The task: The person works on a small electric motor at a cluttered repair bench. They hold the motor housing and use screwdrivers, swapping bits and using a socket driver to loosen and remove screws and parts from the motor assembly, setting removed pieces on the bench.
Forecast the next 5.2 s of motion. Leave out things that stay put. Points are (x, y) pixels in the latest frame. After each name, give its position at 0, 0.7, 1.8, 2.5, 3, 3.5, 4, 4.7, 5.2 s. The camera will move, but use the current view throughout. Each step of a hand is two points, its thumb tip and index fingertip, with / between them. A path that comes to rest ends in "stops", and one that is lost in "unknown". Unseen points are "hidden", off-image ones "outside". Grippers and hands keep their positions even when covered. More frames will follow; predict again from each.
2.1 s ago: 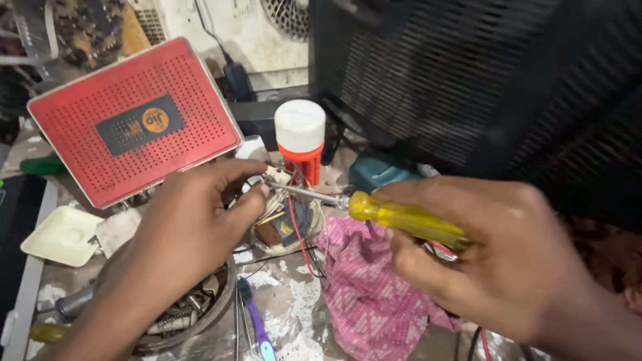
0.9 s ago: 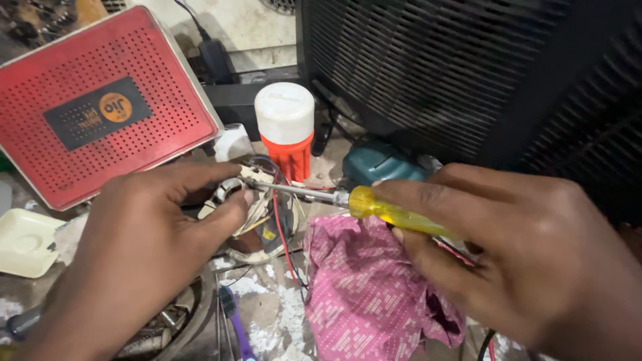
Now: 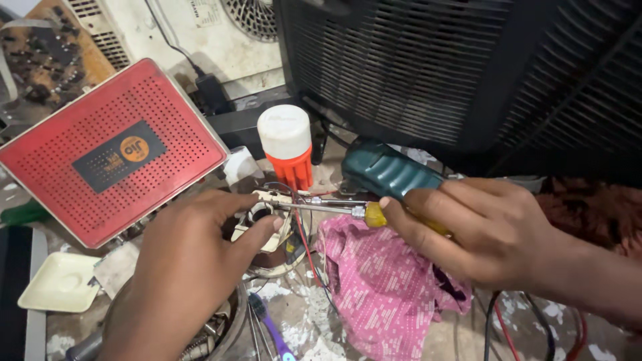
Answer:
yellow-handled screwdriver: (369, 214) (371, 217) (373, 217) (360, 229) (359, 218) (365, 216) (355, 234) (358, 239) (365, 229)
small electric motor: (269, 231) (263, 236) (267, 234) (259, 241) (259, 233) (263, 237) (257, 239) (258, 242) (263, 240)
left hand: (272, 223)/(253, 203) (263, 233)/(247, 209) (271, 233)/(257, 209) (258, 238)/(237, 217) (258, 227)/(237, 208) (264, 233)/(249, 211) (253, 235)/(235, 215) (257, 239)/(240, 218) (263, 236)/(246, 211)
right hand: (404, 222)/(392, 207) (399, 225)/(406, 234) (389, 218)/(389, 234) (374, 250)/(368, 221) (376, 235)/(377, 223) (380, 237)/(381, 209) (366, 254)/(377, 233) (373, 243)/(371, 267) (376, 251)/(376, 218)

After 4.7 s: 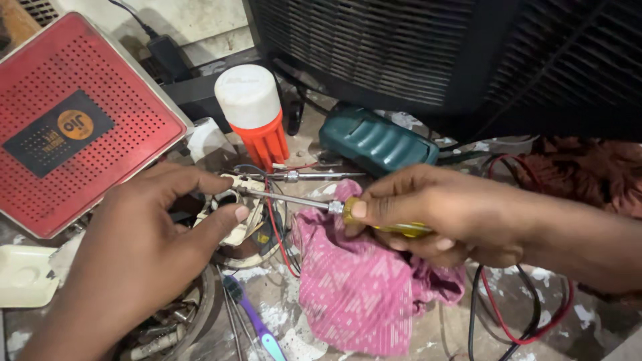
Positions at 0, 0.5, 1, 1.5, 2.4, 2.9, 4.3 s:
yellow-handled screwdriver: (346, 210) (353, 199) (354, 192) (357, 185) (348, 192) (345, 204) (354, 184)
small electric motor: (241, 219) (246, 216) (247, 218) (250, 215) (241, 219) (241, 218) (252, 209)
left hand: (238, 215)/(219, 195) (245, 213)/(225, 187) (251, 210)/(227, 187) (253, 212)/(233, 188) (241, 215)/(232, 190) (238, 214)/(228, 190) (256, 198)/(238, 173)
right hand: (362, 213)/(361, 238) (365, 221)/(364, 187) (378, 196)/(384, 206) (375, 209)/(381, 178) (356, 211)/(366, 178) (342, 190)/(355, 222) (353, 205)/(357, 165)

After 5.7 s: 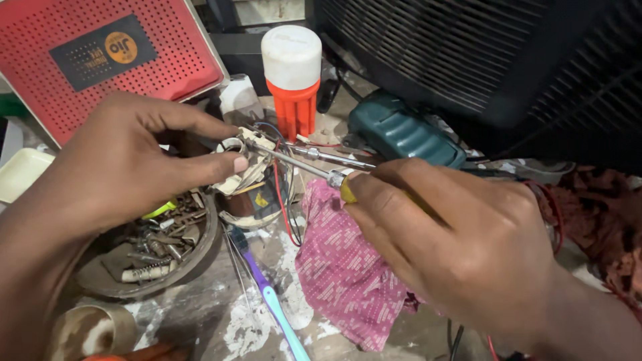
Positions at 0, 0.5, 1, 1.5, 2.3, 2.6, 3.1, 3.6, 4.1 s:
yellow-handled screwdriver: (346, 185) (349, 177) (348, 163) (366, 161) (383, 152) (386, 156) (390, 185) (397, 235) (397, 227)
slim steel driver shaft with collar: (313, 153) (313, 153) (313, 153) (313, 153) (313, 153) (313, 153) (313, 153) (313, 153) (326, 144)
small electric motor: (245, 178) (245, 182) (248, 170) (262, 174) (273, 174) (281, 175) (283, 172) (285, 168) (279, 166)
left hand: (234, 168)/(231, 145) (228, 169)/(226, 141) (235, 157)/(231, 138) (256, 164)/(234, 146) (282, 162)/(259, 138) (290, 165)/(271, 140) (294, 163)/(275, 141) (293, 156)/(272, 131) (287, 156)/(268, 131)
right hand: (350, 214)/(364, 188) (352, 192)/(362, 179) (364, 187)/(363, 159) (373, 183)/(370, 150) (377, 180)/(395, 154) (384, 170)/(400, 158) (381, 163)/(398, 205) (395, 263)/(383, 225) (363, 152)/(361, 139)

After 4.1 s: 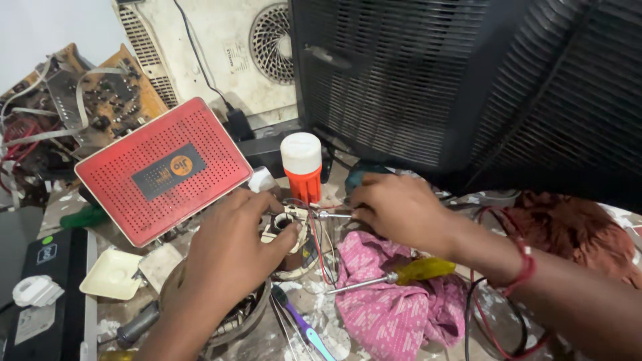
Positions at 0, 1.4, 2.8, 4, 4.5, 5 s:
slim steel driver shaft with collar: (324, 215) (314, 171) (199, 189) (258, 158) (263, 168) (345, 177)
left hand: (293, 231)/(275, 212) (269, 178)/(262, 164) (168, 142)/(190, 136) (219, 171)/(210, 166) (262, 199)/(261, 197) (273, 209)/(268, 194)
right hand: (355, 215)/(351, 204) (358, 172)/(357, 172) (257, 225)/(267, 234) (271, 145)/(260, 141) (271, 158)/(260, 155) (344, 188)/(347, 207)

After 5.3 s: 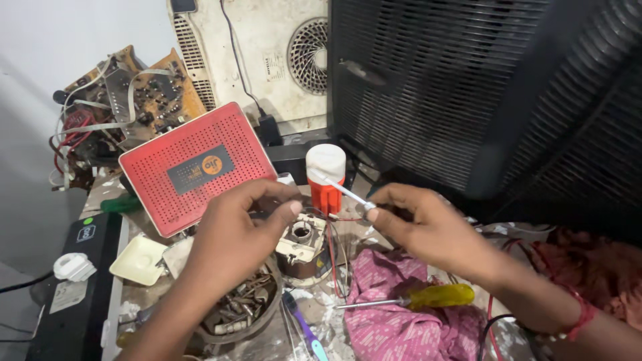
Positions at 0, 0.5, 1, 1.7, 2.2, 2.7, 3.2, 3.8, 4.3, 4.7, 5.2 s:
slim steel driver shaft with collar: (369, 207) (357, 174) (353, 162) (373, 167) (382, 167) (374, 183) (379, 190) (388, 177) (368, 173) (329, 177) (330, 190)
orange screwdriver-set holder: (326, 195) (327, 197) (343, 189) (351, 174) (353, 176) (347, 186) stops
white plastic cap: (325, 163) (322, 162) (316, 151) (283, 151) (318, 158) (317, 169) (322, 188) (313, 186) stops
left hand: (297, 210)/(292, 196) (329, 183)/(326, 146) (332, 158)/(302, 145) (302, 162)/(283, 143) (327, 182)/(324, 151) (318, 206)/(308, 187) (316, 218)/(327, 194) (320, 185)/(324, 167) (335, 153)/(343, 165) (293, 141)/(299, 150) (301, 212)/(277, 202)
right hand: (367, 215)/(368, 221) (336, 194)/(340, 164) (326, 184)/(334, 161) (342, 199)/(351, 163) (350, 200)/(359, 166) (347, 211)/(356, 179) (351, 210)/(360, 174) (375, 184)/(373, 179) (369, 172)/(356, 168) (342, 175)/(329, 184) (364, 211)/(354, 203)

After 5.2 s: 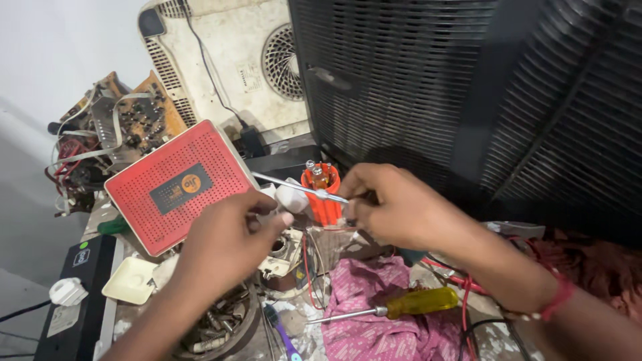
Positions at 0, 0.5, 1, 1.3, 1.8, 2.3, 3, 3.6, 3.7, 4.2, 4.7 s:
slim steel driver shaft with collar: (322, 194) (365, 233) (390, 241) (392, 238) (367, 228) (331, 215) (333, 212) (338, 209) (343, 208) (329, 219) (360, 248)
small electric motor: (282, 262) (290, 263) (295, 253) (292, 252) (293, 249) (291, 238) (287, 254) (289, 248) (291, 250) (291, 247) (297, 246)
left hand: (294, 219)/(272, 209) (297, 263)/(292, 226) (290, 267)/(292, 228) (287, 268)/(288, 228) (292, 266)/(286, 204) (301, 264)/(286, 182) (292, 270)/(280, 192) (302, 248)/(297, 209) (308, 247)/(299, 210) (289, 187)/(297, 196) (297, 260)/(287, 241)
right hand: (356, 212)/(347, 204) (397, 242)/(389, 226) (428, 257)/(421, 241) (434, 253)/(425, 236) (379, 259)/(376, 248) (316, 254)/(319, 253) (322, 241)/(326, 249) (347, 224)/(348, 232) (358, 213)/(349, 225) (346, 233)/(329, 243) (360, 260)/(357, 238)

